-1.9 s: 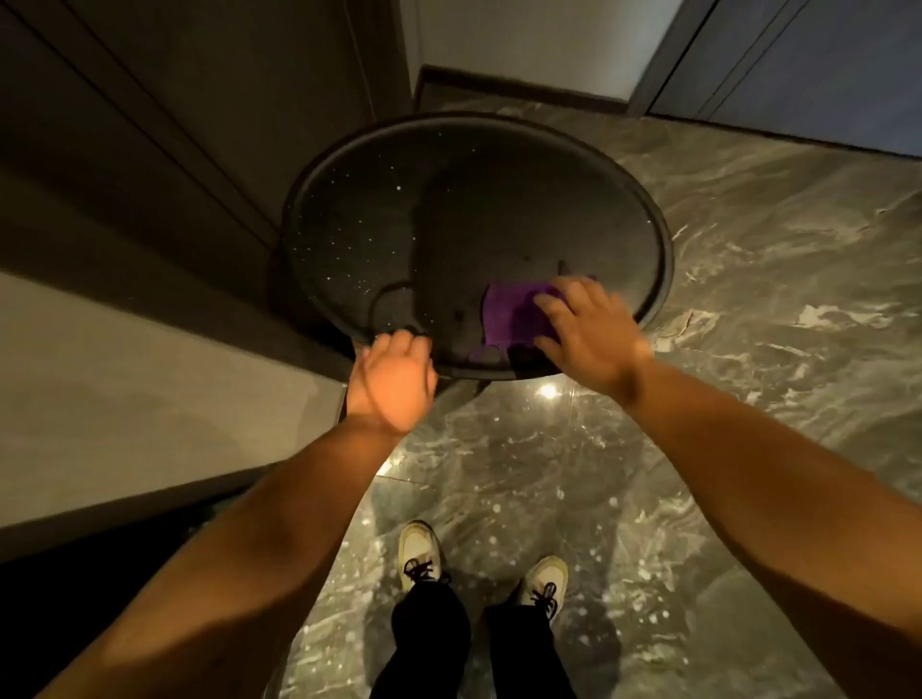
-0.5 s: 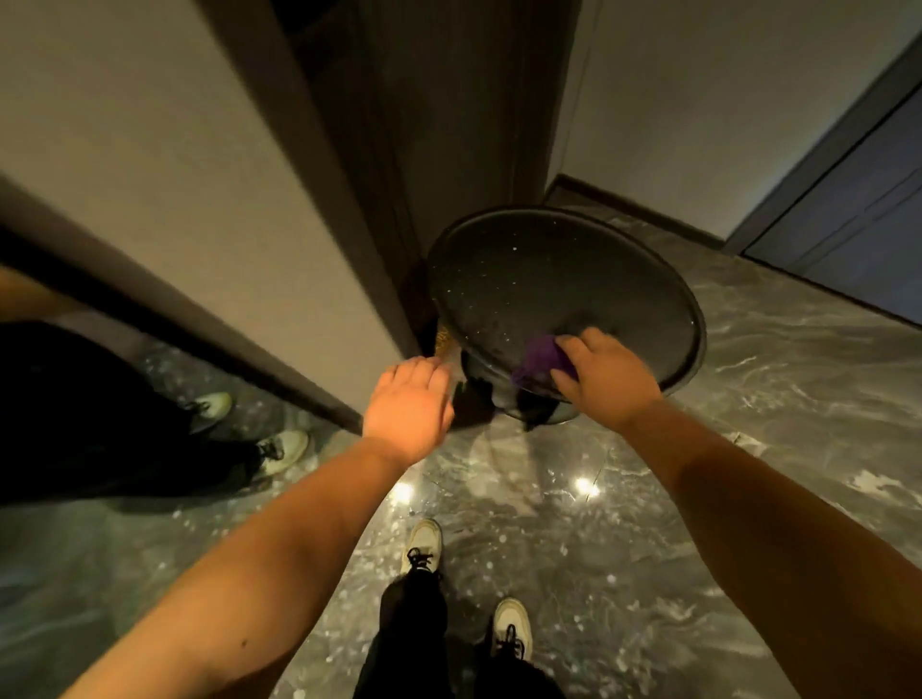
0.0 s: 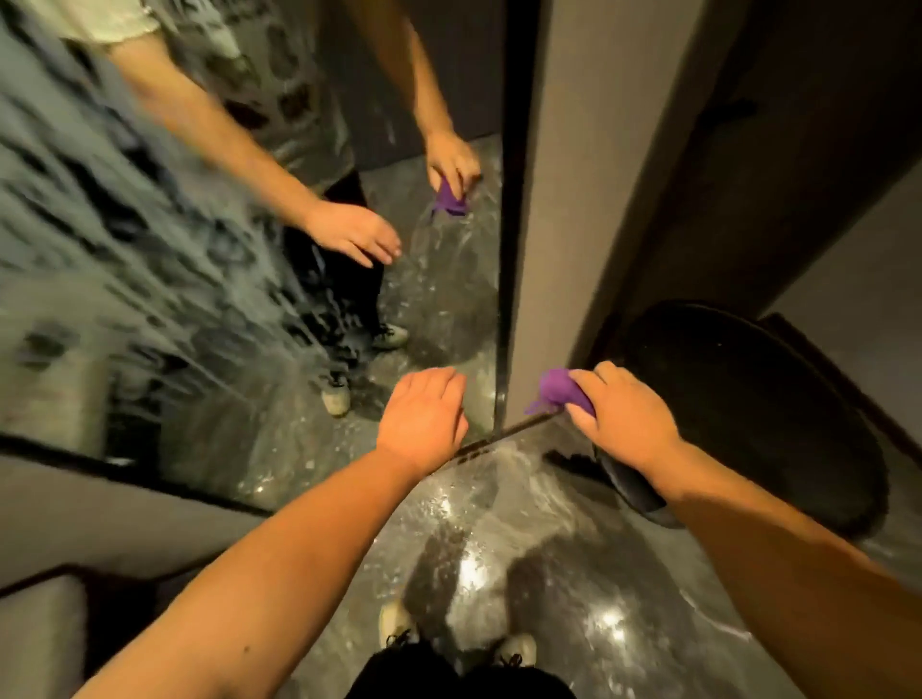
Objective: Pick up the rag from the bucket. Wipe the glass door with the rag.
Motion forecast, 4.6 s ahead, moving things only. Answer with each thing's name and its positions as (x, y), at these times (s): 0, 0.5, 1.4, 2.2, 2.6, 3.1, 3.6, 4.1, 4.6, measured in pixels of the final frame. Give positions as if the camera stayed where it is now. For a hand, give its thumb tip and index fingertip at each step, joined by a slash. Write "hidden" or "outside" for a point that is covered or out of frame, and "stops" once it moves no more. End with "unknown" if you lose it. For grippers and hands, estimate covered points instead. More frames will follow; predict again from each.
purple rag: (559, 391) (241, 407) hidden hidden hidden hidden hidden hidden hidden
left hand: (457, 420)/(454, 387) (121, 492)/(114, 465) unknown
right hand: (572, 417)/(578, 385) (278, 430)/(264, 392) unknown

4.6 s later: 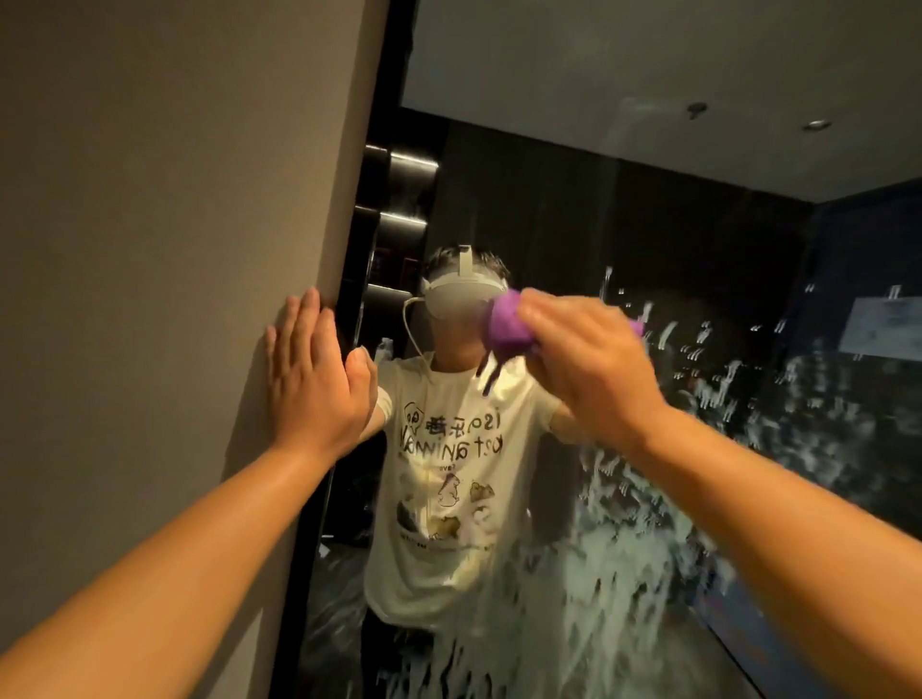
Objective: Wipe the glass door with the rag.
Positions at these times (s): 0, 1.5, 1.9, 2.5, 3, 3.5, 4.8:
purple rag: (516, 324) (655, 13) (573, 498) (756, 60) (640, 461) (694, 84) (759, 349)
left hand: (354, 351)/(323, 306) (468, 330)/(445, 270) (466, 331)/(447, 267) (548, 320)/(526, 256) (554, 321)/(529, 256) (548, 320)/(530, 256) (630, 327)/(603, 260)
right hand: (533, 343)/(508, 322) (676, 16)/outside (572, 524)/(541, 506) (761, 83)/(766, 28) (672, 462)/(640, 437) (694, 92)/(699, 70) (769, 357)/(766, 375)

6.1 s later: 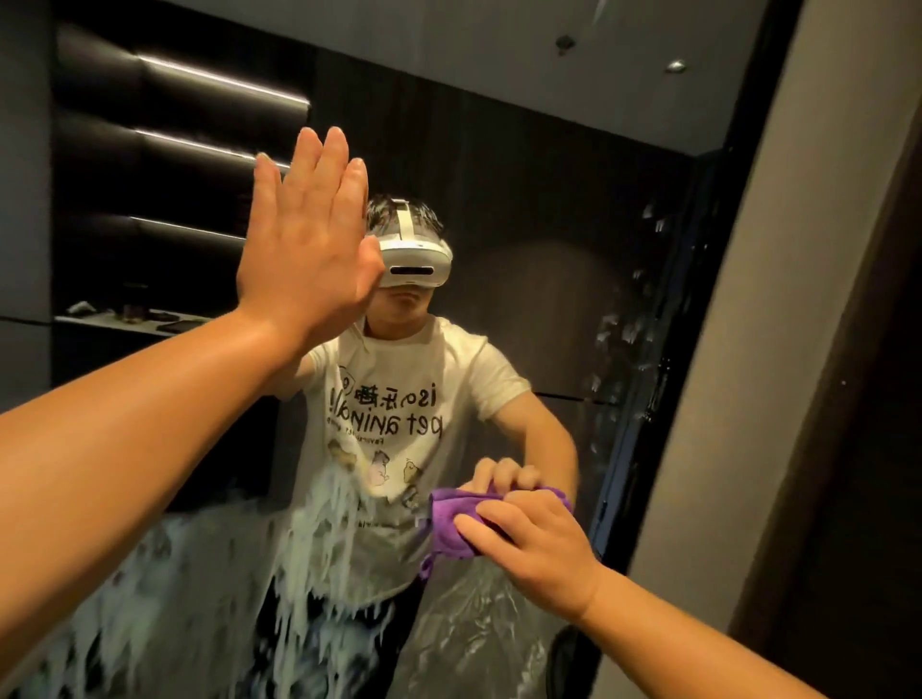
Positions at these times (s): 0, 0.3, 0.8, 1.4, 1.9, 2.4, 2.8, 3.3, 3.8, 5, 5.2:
purple rag: (464, 522) (608, 159) (593, 292) (706, 90) (461, 587) (190, 297) outside outside outside (90, 383) (151, 385)
left hand: (364, 233)/(341, 156) (366, 235)/(343, 156) (368, 235)/(340, 155) (365, 234)/(339, 154) (367, 233)/(346, 153) outside outside outside outside outside outside
right hand: (479, 528)/(463, 522) (634, 163)/(639, 129) (603, 310)/(620, 283) (727, 99)/(745, 66) (463, 578)/(493, 604) (211, 305)/(216, 271) outside outside outside (100, 400)/(107, 381) (160, 405)/(165, 405)

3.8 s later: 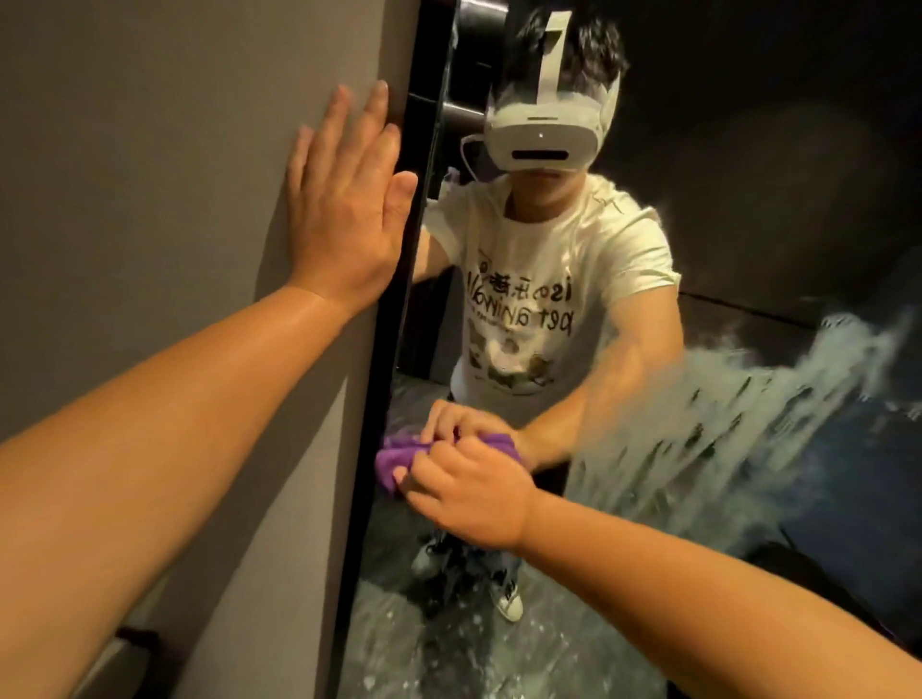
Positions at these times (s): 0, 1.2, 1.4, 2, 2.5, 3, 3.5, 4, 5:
purple rag: (415, 463) (715, 174) (698, 197) (905, 132) (641, 518) outside (730, 534) outside outside
left hand: (401, 168)/(390, 120) (414, 300)/(371, 233) (413, 298)/(367, 236) (551, 307)/(535, 217) (652, 269)/(645, 180) (653, 272)/(648, 181) (654, 271)/(652, 177) (766, 262)/(763, 160) (898, 293)/(921, 196)
right hand: (424, 487)/(411, 470) (730, 196)/(737, 173) (705, 222)/(704, 224) outside (655, 526)/(643, 518) outside (753, 538)/(741, 525) outside outside

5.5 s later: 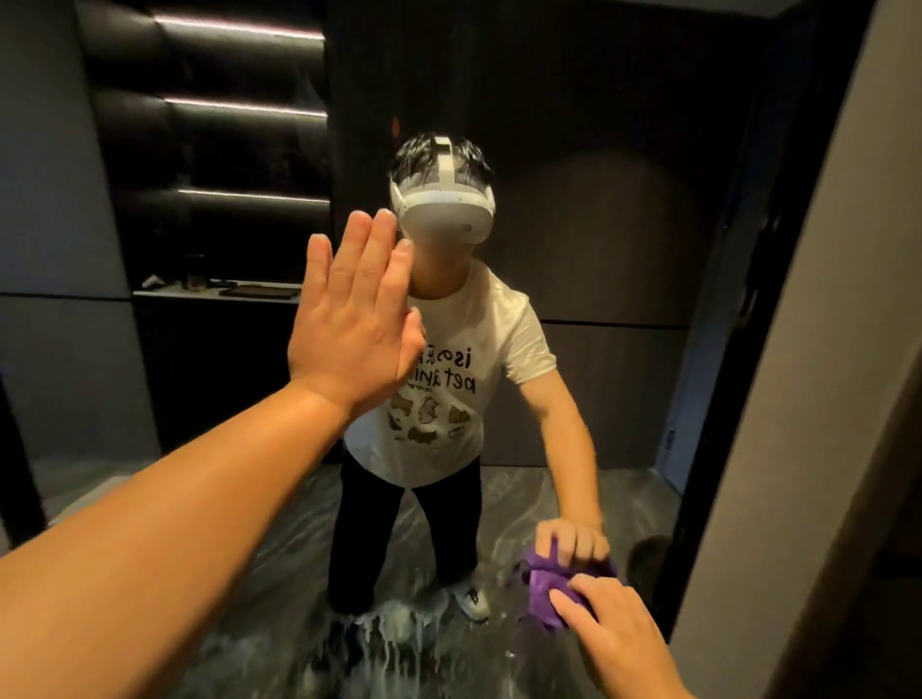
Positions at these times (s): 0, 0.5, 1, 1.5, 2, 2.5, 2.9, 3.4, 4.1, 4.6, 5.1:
purple rag: (555, 595) (424, 28) (10, 388) (227, 493) (159, 376) (123, 667) (148, 469) outside outside (180, 572) outside
left hand: (413, 310)/(396, 234) (82, 253)/(40, 165) outside (35, 418)/(27, 344) (33, 519)/outside (9, 547)/(3, 494) (11, 554)/(5, 501) (18, 562)/outside (10, 585)/(18, 525) (117, 613)/(66, 566) (109, 626)/(57, 578)
right hand: (542, 618)/(553, 637) (441, 78)/(453, 16) (32, 406)/(16, 375) (252, 502)/(233, 475) (197, 404)/(193, 382) (162, 669)/(127, 650) (181, 442)/(126, 466) outside outside (194, 592)/(197, 556) outside

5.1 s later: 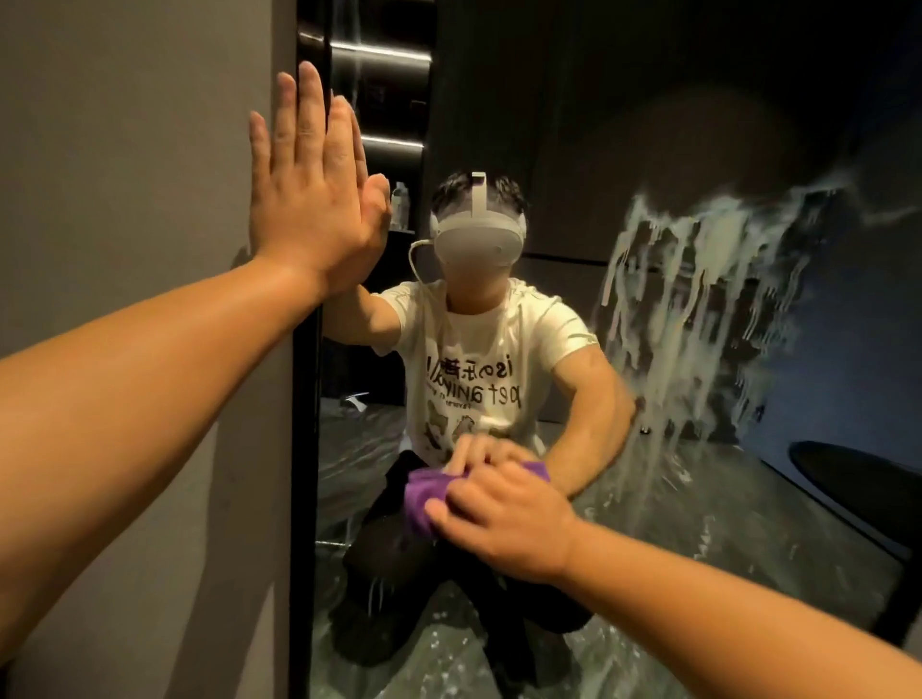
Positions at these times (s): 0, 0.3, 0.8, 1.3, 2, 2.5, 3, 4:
purple rag: (439, 496) (495, 335) (607, 116) (533, 472) (589, 483) (772, 254) (703, 334) (765, 436)
left hand: (376, 172)/(328, 88) (376, 168)/(325, 81) (489, 145)/(457, 58) (540, 179)/(518, 95) (541, 183)/(516, 99) (629, 230)/(618, 146) (630, 230)/(615, 149) (685, 240)/(673, 157)
right hand: (460, 506)/(436, 489) (519, 355)/(499, 346) (634, 161)/(634, 113) (545, 479)/(547, 474) (609, 489)/(594, 469) (795, 263)/(792, 272) (714, 339)/(727, 353) (766, 439)/(776, 452)

